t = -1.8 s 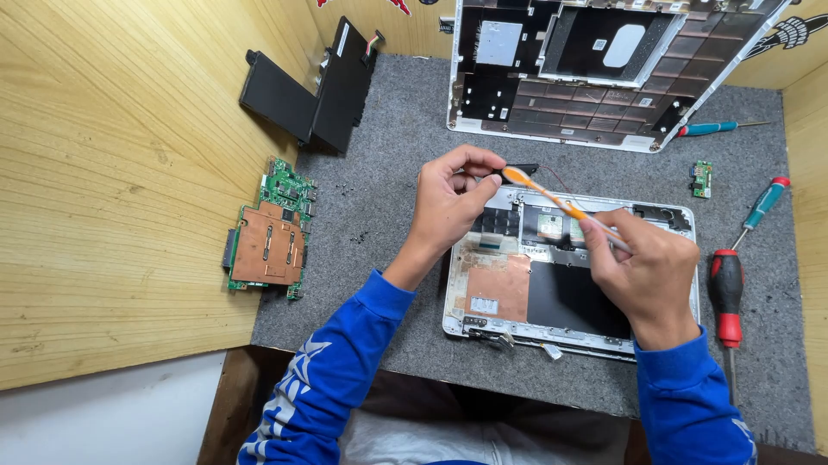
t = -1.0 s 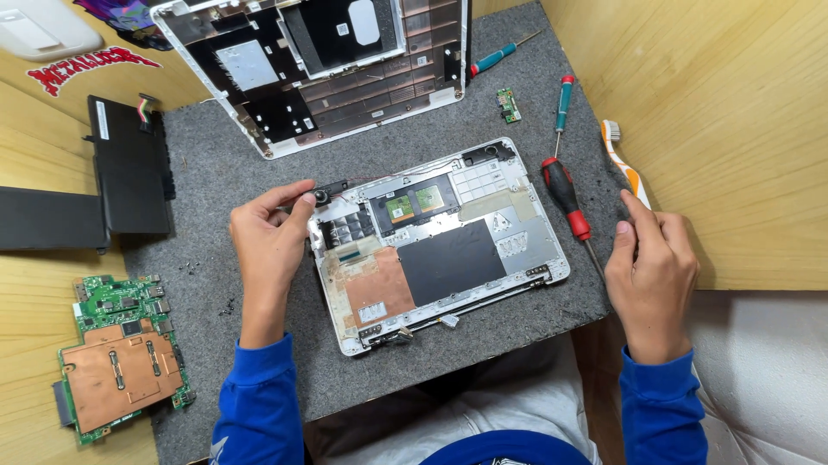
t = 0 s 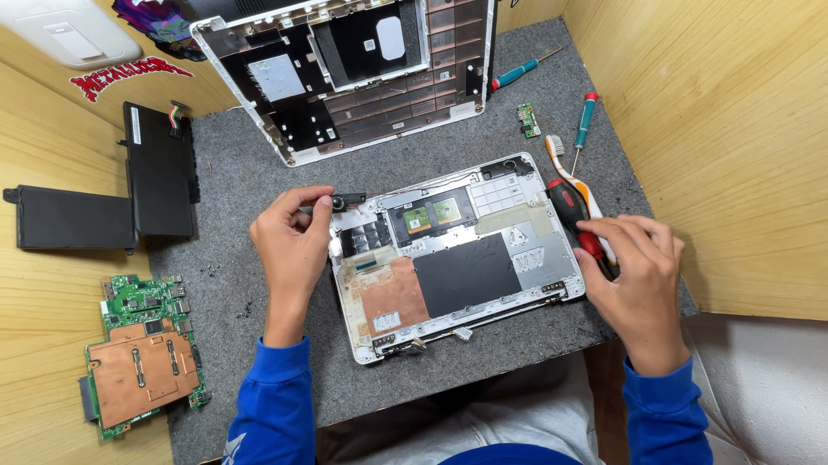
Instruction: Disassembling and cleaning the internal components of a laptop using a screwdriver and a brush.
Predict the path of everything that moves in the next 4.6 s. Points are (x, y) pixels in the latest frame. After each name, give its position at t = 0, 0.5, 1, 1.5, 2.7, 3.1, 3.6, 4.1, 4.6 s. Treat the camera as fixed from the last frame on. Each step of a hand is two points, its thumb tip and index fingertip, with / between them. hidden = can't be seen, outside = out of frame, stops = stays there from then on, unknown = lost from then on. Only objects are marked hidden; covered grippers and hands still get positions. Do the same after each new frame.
red and black screwdriver: (586, 238) (586, 238) (586, 238) (586, 238) (586, 238) (586, 238) (586, 238) (581, 234) (660, 223)
left hand: (324, 198)/(333, 191) (322, 202)/(329, 195) (318, 213)/(321, 199) (317, 216)/(309, 185) (326, 218)/(326, 203) (330, 223)/(329, 207) (249, 206)/(263, 201) (232, 207)/(246, 205) (245, 217)/(254, 206)
right hand: (580, 250)/(580, 229) (480, 264)/(472, 240) (355, 224)/(350, 209) (355, 212)/(353, 206) (372, 207)/(366, 206) (374, 212)/(369, 212) (595, 253)/(583, 242) (582, 253)/(591, 242) (651, 258)/(629, 234)

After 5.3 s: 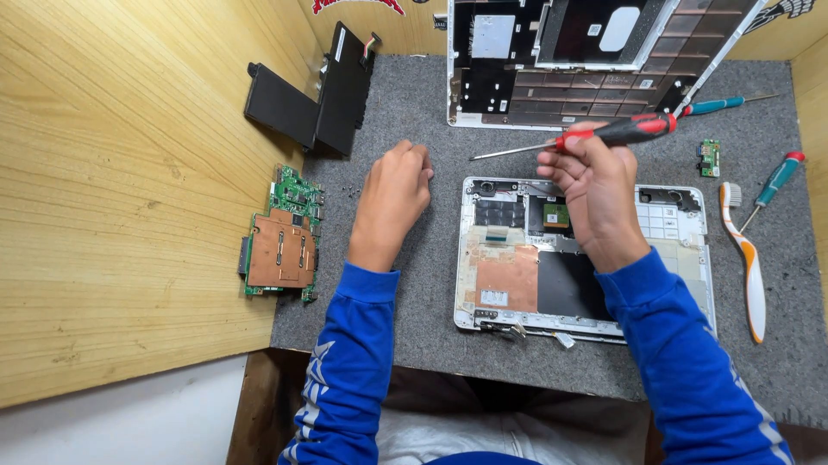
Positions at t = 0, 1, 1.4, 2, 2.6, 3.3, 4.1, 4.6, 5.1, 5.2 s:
red and black screwdriver: (589, 137) (610, 148) (611, 150) (615, 155) (618, 161) (612, 164) (612, 165) (603, 170) (554, 207) (540, 220)
left hand: (423, 171)/(423, 176) (467, 149)/(471, 136) (475, 151)/(477, 143) (478, 152)/(488, 146) (479, 157)/(485, 148) (479, 156)/(481, 144) (481, 153)/(492, 148) (473, 149)/(485, 143) (463, 140)/(478, 138) (462, 140)/(476, 136)
right hand: (568, 138)/(572, 132) (587, 155)/(604, 135) (586, 154)/(604, 139) (588, 159)/(605, 142) (593, 168)/(607, 146) (588, 171)/(603, 150) (585, 171)/(600, 150) (576, 173)/(596, 155) (522, 205)/(538, 200) (512, 215)/(521, 214)

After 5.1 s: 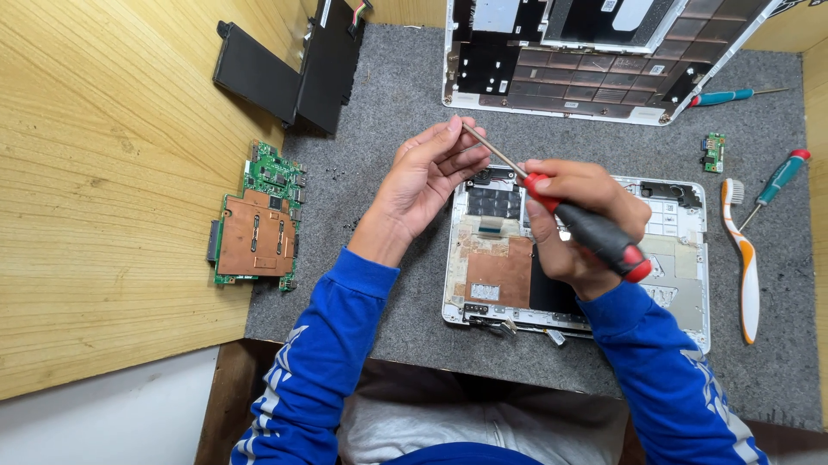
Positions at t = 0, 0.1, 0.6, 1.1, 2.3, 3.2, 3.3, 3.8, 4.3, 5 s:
red and black screwdriver: (554, 199) (538, 213) (544, 217) (541, 218) (547, 219) (603, 176) (603, 170) (598, 175) (603, 172) (628, 141)
tiny screw: (462, 123) (460, 121) (454, 120) (451, 119) (458, 122) (470, 113) (466, 126) (468, 124) (475, 123) (514, 175)
left hand: (457, 122)/(472, 121) (455, 122)/(470, 118) (446, 118)/(462, 115) (445, 120)/(462, 111) (450, 121)/(469, 114) (451, 118)/(483, 112) (453, 121)/(481, 113) (461, 124)/(476, 118) (454, 116)/(469, 101) (492, 170)/(497, 169)
right hand: (518, 196)/(537, 191) (507, 206)/(517, 205) (525, 211)/(535, 207) (521, 214)/(533, 208) (519, 213)/(538, 207) (579, 172)/(600, 157) (585, 167)/(602, 153) (577, 173)/(594, 158) (575, 166)/(599, 151) (596, 129)/(634, 117)

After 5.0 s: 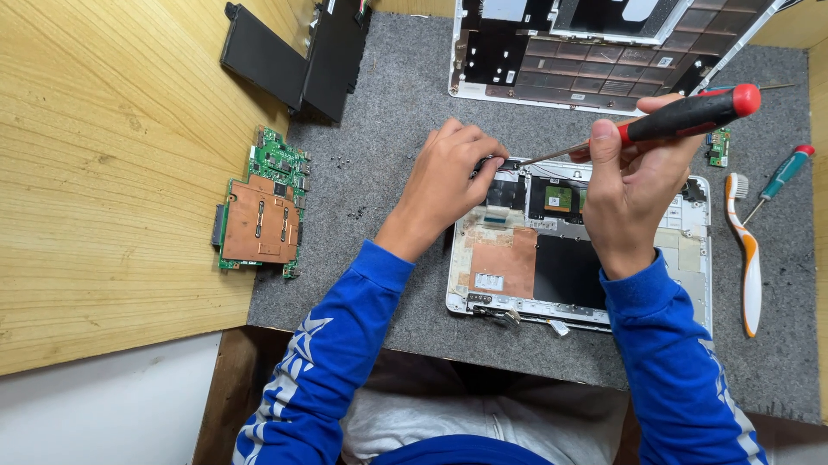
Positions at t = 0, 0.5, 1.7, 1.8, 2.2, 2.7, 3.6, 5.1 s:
red and black screwdriver: (638, 130) (628, 134) (576, 97) (585, 97) (561, 100) (566, 98) (560, 104) (602, 128)
left hand: (498, 160)/(503, 159) (497, 159)/(504, 159) (541, 155)/(532, 155) (537, 155)/(541, 146) (535, 155)/(553, 144) (531, 153)/(535, 158) (532, 158)/(535, 160) (430, 131)/(417, 157)
right hand: (605, 118)/(645, 106) (594, 123)/(629, 114) (533, 102)/(566, 70) (554, 108)/(562, 57) (544, 115)/(546, 74) (539, 118)/(543, 77) (542, 127)/(549, 74) (569, 106)/(574, 109)

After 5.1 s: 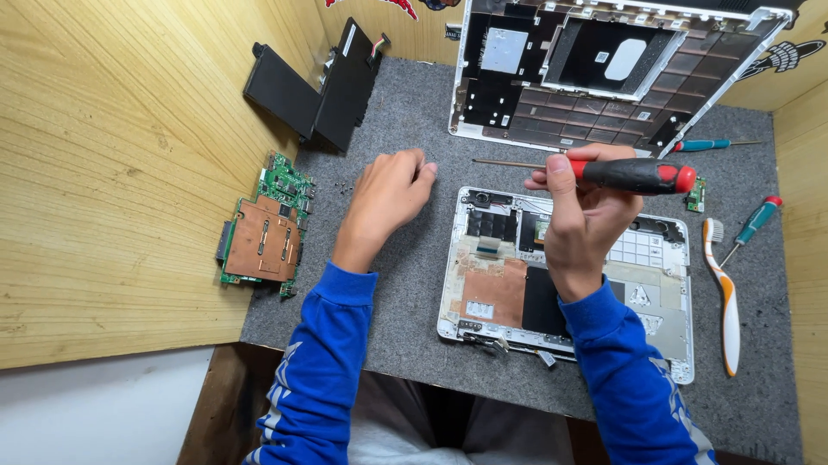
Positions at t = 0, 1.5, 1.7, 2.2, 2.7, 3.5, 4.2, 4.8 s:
red and black screwdriver: (586, 171) (600, 175) (600, 175) (608, 175) (605, 172) (616, 174) (606, 184) (608, 177)
left hand: (430, 165)/(418, 188) (466, 152)/(475, 140) (462, 149)/(473, 137) (462, 150)/(471, 138) (462, 148)/(472, 130) (476, 145)/(485, 137) (472, 151)/(479, 135) (469, 153)/(478, 135)
right hand: (556, 150)/(561, 152) (592, 159)/(599, 159) (591, 161)/(599, 161) (595, 162)/(605, 162) (596, 158)/(604, 160) (604, 157)/(617, 160) (580, 170)/(603, 164) (583, 168)/(608, 158)

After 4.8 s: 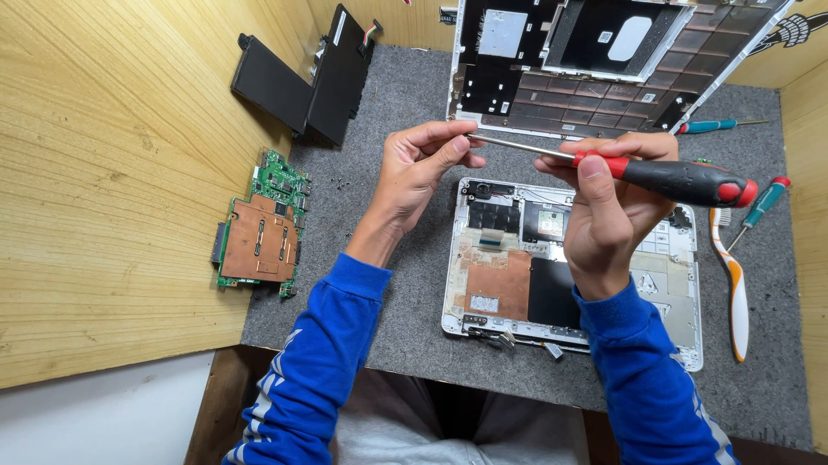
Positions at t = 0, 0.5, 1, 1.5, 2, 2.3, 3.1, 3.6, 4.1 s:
red and black screwdriver: (615, 167) (617, 153) (540, 148) (539, 152) (532, 152) (518, 141) (508, 132) (478, 136) (498, 134)
tiny screw: (468, 136) (478, 173) (460, 188) (456, 190) (454, 193) hidden hidden hidden hidden
left hand: (467, 145)/(476, 126) (452, 133)/(464, 134) (458, 173)/(471, 173) (461, 176)/(472, 174) (463, 181)/(473, 174) (476, 189)/(482, 172) (483, 184)/(491, 164) (489, 177)/(490, 165) (492, 167)/(493, 150)
right hand: (588, 157)/(614, 146) (586, 141)/(602, 139) (503, 144)/(523, 139) (505, 144)/(523, 137) (498, 146)/(516, 137) (480, 138)/(511, 132) (480, 140)/(514, 129) (469, 158)/(479, 127) (466, 139)/(510, 136)

